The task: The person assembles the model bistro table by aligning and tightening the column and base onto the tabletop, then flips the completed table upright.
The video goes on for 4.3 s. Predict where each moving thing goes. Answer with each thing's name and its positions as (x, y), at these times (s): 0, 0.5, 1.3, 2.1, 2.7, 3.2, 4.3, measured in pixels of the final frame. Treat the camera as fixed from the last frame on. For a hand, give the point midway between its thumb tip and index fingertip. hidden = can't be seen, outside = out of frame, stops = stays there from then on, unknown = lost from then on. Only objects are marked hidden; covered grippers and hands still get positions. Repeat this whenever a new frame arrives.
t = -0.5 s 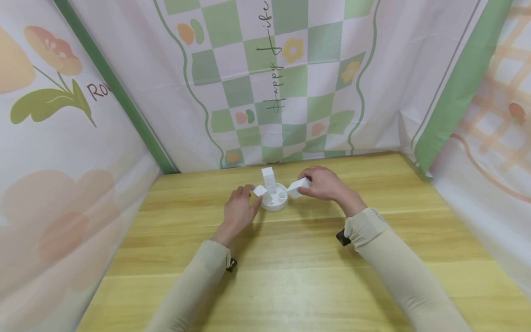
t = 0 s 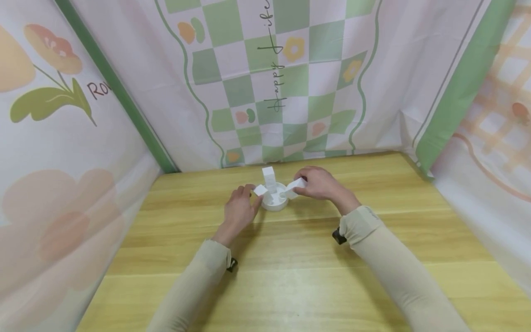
white rectangular table leg: (295, 188) (290, 188) (285, 187) (282, 190) (280, 192) (277, 188) (279, 187)
right hand: (305, 186) (301, 186) (294, 180) (293, 185) (292, 185) (289, 184) (292, 180)

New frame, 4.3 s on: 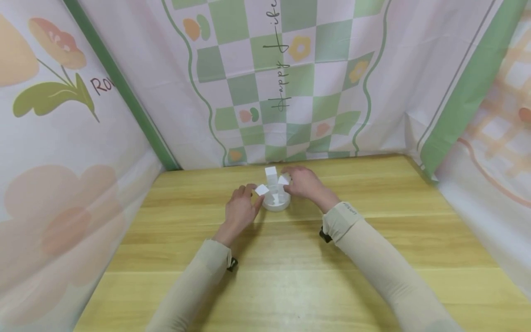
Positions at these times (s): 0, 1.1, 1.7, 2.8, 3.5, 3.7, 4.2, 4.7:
white rectangular table leg: (282, 187) (286, 192) (286, 191) (286, 191) (287, 191) (286, 190) (289, 183) (291, 176)
left hand: (271, 191) (271, 191) (271, 191) (275, 200) (276, 201) (276, 202) (277, 195) (277, 192)
right hand: (295, 180) (300, 189) (300, 188) (303, 198) (302, 200) (301, 198) (301, 194) (302, 191)

